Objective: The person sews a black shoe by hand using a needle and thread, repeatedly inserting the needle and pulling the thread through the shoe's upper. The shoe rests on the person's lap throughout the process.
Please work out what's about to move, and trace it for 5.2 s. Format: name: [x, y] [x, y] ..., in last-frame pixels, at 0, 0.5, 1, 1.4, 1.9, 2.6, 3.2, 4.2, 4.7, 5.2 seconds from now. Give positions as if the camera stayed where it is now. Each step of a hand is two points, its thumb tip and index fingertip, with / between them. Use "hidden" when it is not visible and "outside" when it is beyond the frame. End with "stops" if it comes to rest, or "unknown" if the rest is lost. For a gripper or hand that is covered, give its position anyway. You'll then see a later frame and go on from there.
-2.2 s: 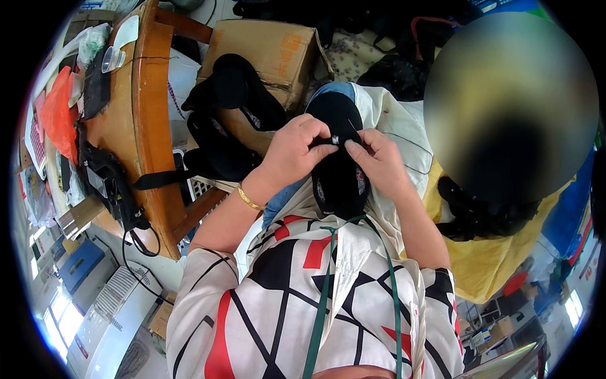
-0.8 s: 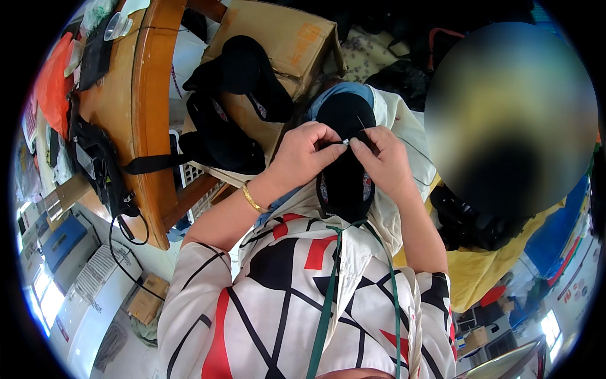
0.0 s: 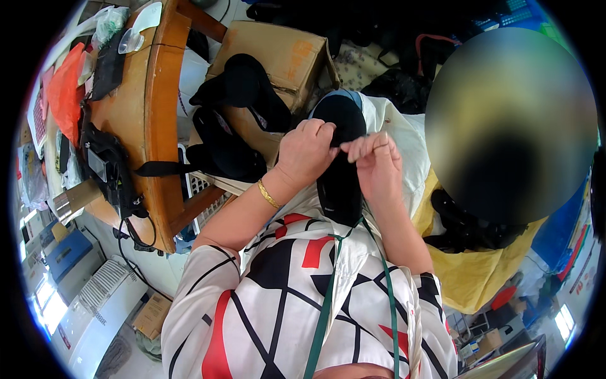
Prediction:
sewing needle with black thread: [348, 142] [410, 156] [416, 177] [342, 135] [338, 137] [336, 137] [339, 138] [479, 148] [375, 133] [394, 102]
left hand: [335, 147]/[334, 128] [338, 145]/[333, 128] [350, 133]/[327, 128] [331, 129]/[322, 133] [332, 128]/[324, 135] [330, 125]/[325, 131] [332, 125]/[328, 131] [316, 137]/[317, 131] [319, 142]/[341, 121] [335, 146]/[337, 122]
right hand: [383, 137]/[369, 152] [417, 154]/[412, 155] [423, 176]/[424, 169] [349, 148]/[350, 148] [347, 150]/[346, 146] [343, 148]/[345, 144] [344, 141]/[349, 139] [494, 153]/[493, 157] [382, 143]/[381, 136] [397, 93]/[386, 101]

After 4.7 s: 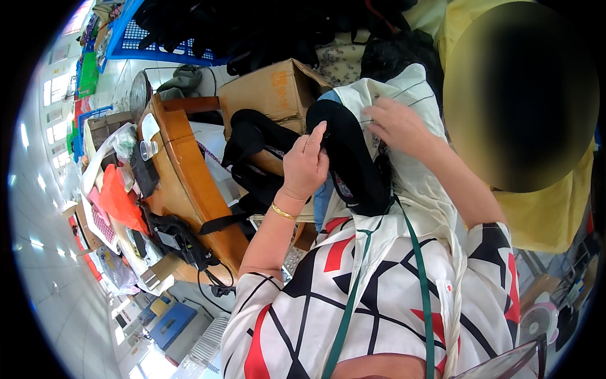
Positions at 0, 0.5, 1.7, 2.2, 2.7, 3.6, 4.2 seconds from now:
black cloth shoe: [350, 157] [350, 158] [364, 197] [362, 196] [357, 198] [362, 195] [365, 194]
sewing needle with black thread: [365, 116] [344, 83] [415, 157] [459, 171] [374, 160] [526, 170] [515, 180]
left hand: [322, 151]/[325, 124] [339, 147]/[326, 126] [380, 160]/[375, 161] [374, 171]/[364, 174] [370, 166]/[364, 168] [361, 163]/[360, 170] [367, 160]/[360, 169]
right hand: [377, 120]/[372, 115] [339, 75]/[338, 87] [414, 154]/[418, 154] [463, 187]/[464, 183] [390, 164]/[385, 163] [541, 171]/[537, 173] [528, 179]/[525, 179]

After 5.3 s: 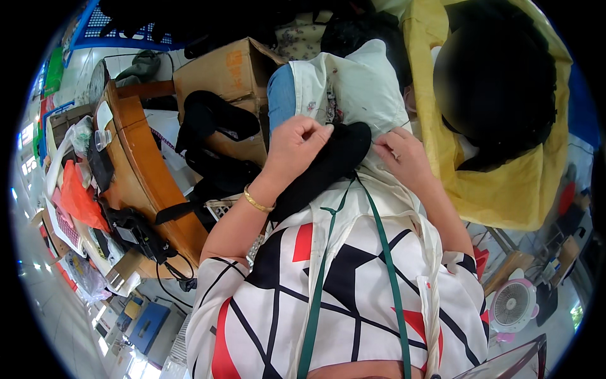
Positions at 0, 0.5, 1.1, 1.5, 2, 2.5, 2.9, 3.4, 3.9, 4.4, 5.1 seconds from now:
sewing needle with black thread: [373, 144] [339, 137] [326, 139] [520, 129] [525, 128] hidden [367, 138] [351, 134] [351, 134] hidden hidden
small thread scissors: hidden hidden hidden hidden hidden hidden hidden [357, 165] [399, 152] [341, 137] [339, 169]
left hand: [332, 132]/[324, 134] [327, 138]/[328, 142] [334, 143]/[333, 146] [332, 144]/[329, 145] [335, 140]/[330, 140] [342, 143]/[339, 144] [335, 133]/[331, 134] [319, 126]/[319, 128] [325, 128]/[325, 130] [328, 132]/[326, 136] [327, 133]/[327, 128]
right hand: [377, 152]/[380, 143] [351, 143]/[351, 138] [338, 137]/[338, 135] [537, 130]/[535, 131] [542, 128]/[538, 129] unknown

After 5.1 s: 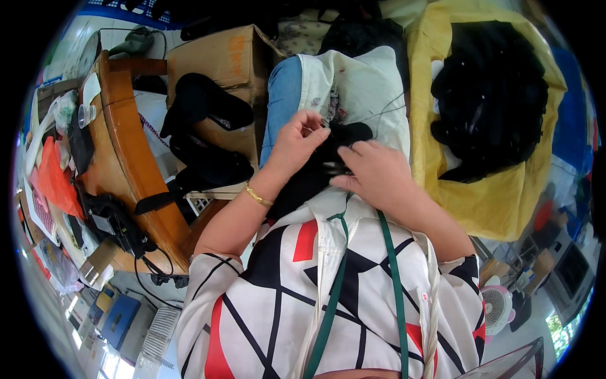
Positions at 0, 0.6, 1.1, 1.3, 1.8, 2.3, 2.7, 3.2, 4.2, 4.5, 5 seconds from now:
black cloth shoe: [317, 171] [327, 169] [329, 144] [328, 139] [479, 127] hidden hidden hidden hidden hidden hidden
sewing needle with black thread: hidden hidden hidden hidden hidden [354, 131] [342, 121] [347, 133] [327, 164] [326, 172] [328, 177]
black bow with silver center: hidden hidden hidden hidden [341, 131] [331, 121] [326, 134] [321, 147] [326, 171] [328, 177] [331, 182]
left hand: [327, 131]/[327, 126] [335, 178]/[328, 166] [332, 153]/[332, 153] [344, 147]/[343, 145] [335, 137]/[341, 131] [321, 125]/[324, 124] [318, 135]/[325, 135] [314, 151]/[316, 138] [318, 174]/[322, 161] [320, 180]/[325, 170] [326, 187]/[329, 176]
right hand: [342, 166]/[350, 152] [393, 156]/[392, 152] [368, 148]/[380, 152] [380, 136]/[379, 140] [474, 133]/[467, 128] [351, 131]/[352, 122] [340, 126]/[337, 133] [355, 132]/[350, 131] [343, 164]/[335, 163] [340, 171]/[335, 171] [344, 177]/[337, 178]

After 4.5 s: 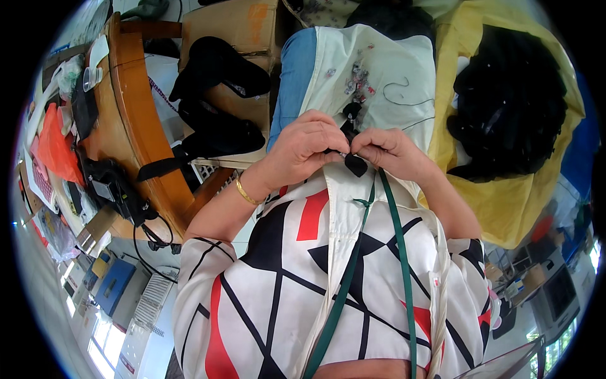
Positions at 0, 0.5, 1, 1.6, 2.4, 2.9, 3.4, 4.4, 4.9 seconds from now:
black cloth shoe: [192, 76] [192, 76] [192, 76] [192, 76] [192, 76] [192, 76] [190, 78] [307, 102] [310, 100]
sewing needle with black thread: [349, 153] [352, 158] [354, 162] [352, 148] [546, 165] [343, 116] [359, 113] [329, 104] [334, 101]
black bow with silver center: [347, 157] [349, 163] [351, 166] [346, 148] [318, 114] [328, 117] [342, 112] [317, 124] hidden
left hand: [339, 159]/[345, 150] [344, 168]/[350, 157] [345, 171]/[349, 160] [348, 155]/[350, 144] [318, 117]/[316, 110] [320, 115]/[317, 107] [210, 58]/[205, 78] [318, 103]/[320, 93] [326, 97]/[323, 88]
right hand: [360, 152]/[354, 152] [363, 159]/[356, 159] [358, 162]/[356, 157] [360, 154]/[357, 146] [551, 165]/[547, 169] [347, 119]/[349, 113] [363, 115]/[366, 113] [330, 123]/[329, 115] [343, 113]/[340, 109]

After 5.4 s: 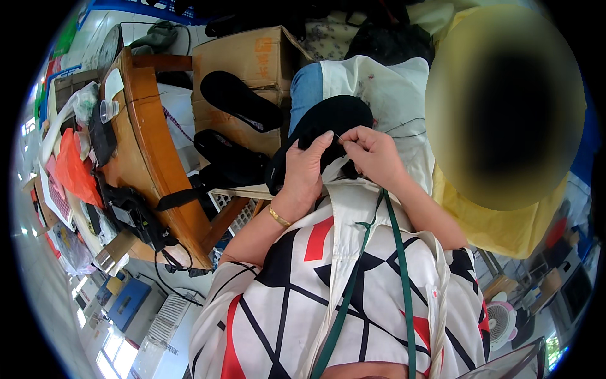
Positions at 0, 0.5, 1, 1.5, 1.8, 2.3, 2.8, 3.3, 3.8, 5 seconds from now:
black cloth shoe: [317, 136] [316, 137] [312, 140] [306, 146] [318, 142] [372, 146] [370, 146] [369, 146] [368, 163] [357, 167]
sewing needle with black thread: [337, 136] [339, 140] [331, 124] [339, 117] [510, 88] [472, 128] [394, 160] [429, 154] hidden [534, 259]
black bow with silver center: hidden hidden hidden [330, 150] [329, 146] [339, 155] [349, 164] [352, 166] [362, 167] hidden
left hand: [331, 135]/[330, 126] [330, 135]/[331, 126] [333, 141]/[337, 134] [337, 144]/[344, 142] [336, 132]/[339, 136] [377, 163]/[374, 150] [359, 172]/[351, 156] [353, 165]/[353, 165] [364, 172]/[359, 167] [373, 184]/[373, 176]
right hand: [345, 145]/[343, 143] [346, 149]/[345, 144] [342, 133]/[344, 131] [350, 109]/[349, 111] [528, 95]/[527, 93] [482, 129]/[483, 120] [400, 164]/[401, 160] [426, 158]/[423, 154] [493, 247]/[500, 241] [518, 269]/[519, 260]

